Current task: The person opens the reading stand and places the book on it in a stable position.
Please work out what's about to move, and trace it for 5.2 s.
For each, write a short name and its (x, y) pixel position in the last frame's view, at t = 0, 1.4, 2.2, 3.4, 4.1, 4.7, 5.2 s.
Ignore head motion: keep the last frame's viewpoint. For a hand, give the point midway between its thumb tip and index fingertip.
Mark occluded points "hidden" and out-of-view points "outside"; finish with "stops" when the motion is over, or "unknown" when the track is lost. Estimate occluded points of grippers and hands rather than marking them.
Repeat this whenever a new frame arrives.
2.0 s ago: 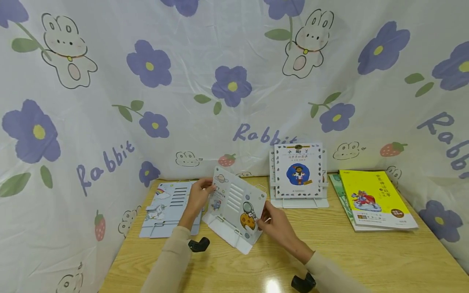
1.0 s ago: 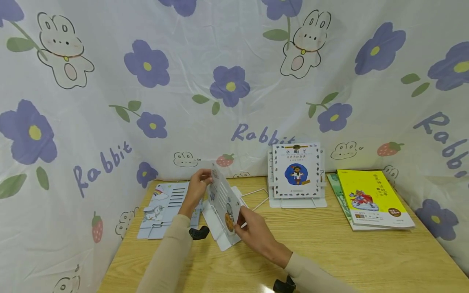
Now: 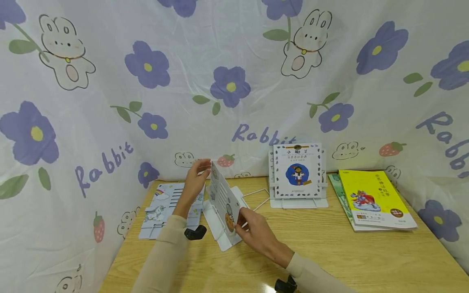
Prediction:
white reading stand with astronaut print: (225, 204) (225, 204) (225, 204) (224, 205) (229, 206) (236, 205) (237, 206)
left hand: (205, 164) (207, 167) (207, 167) (209, 167) (223, 166) (232, 168) (233, 169)
right hand: (230, 222) (254, 208) (253, 206) (243, 205) (242, 213) stops

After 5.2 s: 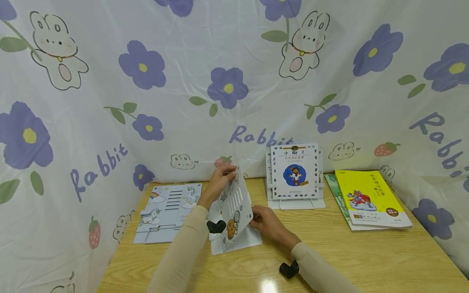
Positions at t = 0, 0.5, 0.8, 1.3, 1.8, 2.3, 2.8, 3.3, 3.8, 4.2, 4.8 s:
white reading stand with astronaut print: (234, 208) (234, 208) (235, 207) (235, 207) (235, 206) (235, 206) (234, 205) (234, 201) (235, 197) (234, 193) (234, 186)
left hand: (230, 170) (229, 169) (220, 171) (219, 181) (222, 183) (222, 183) (217, 181) (213, 181) (208, 183) stops
right hand: (240, 217) (240, 216) (241, 220) (231, 234) (229, 231) (229, 230) (236, 224) (245, 216) (249, 206) (251, 199) (252, 184)

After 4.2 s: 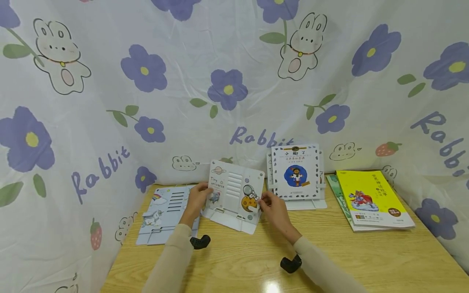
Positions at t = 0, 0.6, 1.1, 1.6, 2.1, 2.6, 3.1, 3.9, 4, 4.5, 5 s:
white reading stand with astronaut print: (234, 194) (235, 188) (236, 185) stops
left hand: (207, 185) (207, 185) (208, 184) (209, 182) (209, 182) (210, 182) (209, 182) (236, 179) (246, 182) (288, 198) (312, 207)
right hand: (252, 199) (253, 185) (254, 181) (255, 179) (255, 178) (257, 176) (263, 175) (310, 176) (317, 177) (356, 188) (384, 201)

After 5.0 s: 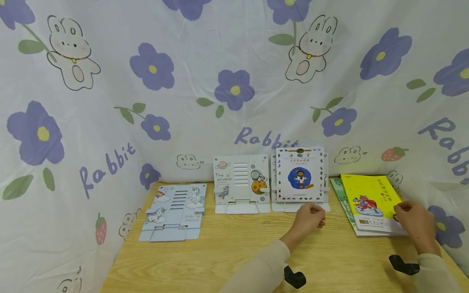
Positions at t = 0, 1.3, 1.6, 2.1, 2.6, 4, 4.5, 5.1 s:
yellow book: (375, 203) (375, 204) (374, 203) (371, 193) (366, 186) (317, 162) (290, 158) (264, 153)
left hand: (316, 210) (334, 220) (332, 218) (331, 205) (334, 198) (285, 177) (259, 174) (237, 173)
right hand: (389, 206) (389, 210) (389, 206) (382, 196) (379, 193) (334, 176) (307, 175) (280, 171)

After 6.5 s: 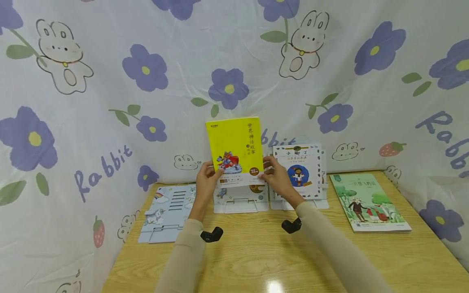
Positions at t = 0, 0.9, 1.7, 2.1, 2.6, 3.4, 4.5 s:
yellow book: (237, 152) (237, 159) (237, 162) (236, 160) (236, 163) (237, 169) (237, 169)
left hand: (214, 164) (215, 168) (214, 170) (211, 169) (211, 171) (211, 175) (211, 177)

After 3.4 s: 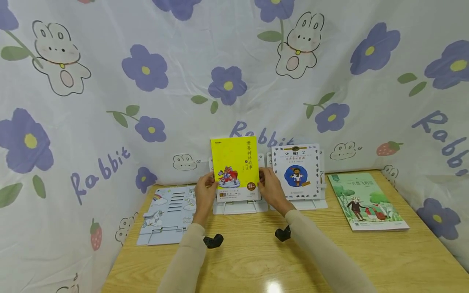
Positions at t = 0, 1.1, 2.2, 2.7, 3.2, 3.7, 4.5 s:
left hand: (210, 176) (210, 178) (175, 196) (156, 203) (146, 207) (144, 207) (147, 212)
right hand: (251, 175) (252, 174) (222, 204) (205, 214) (199, 213) (194, 217) (200, 216)

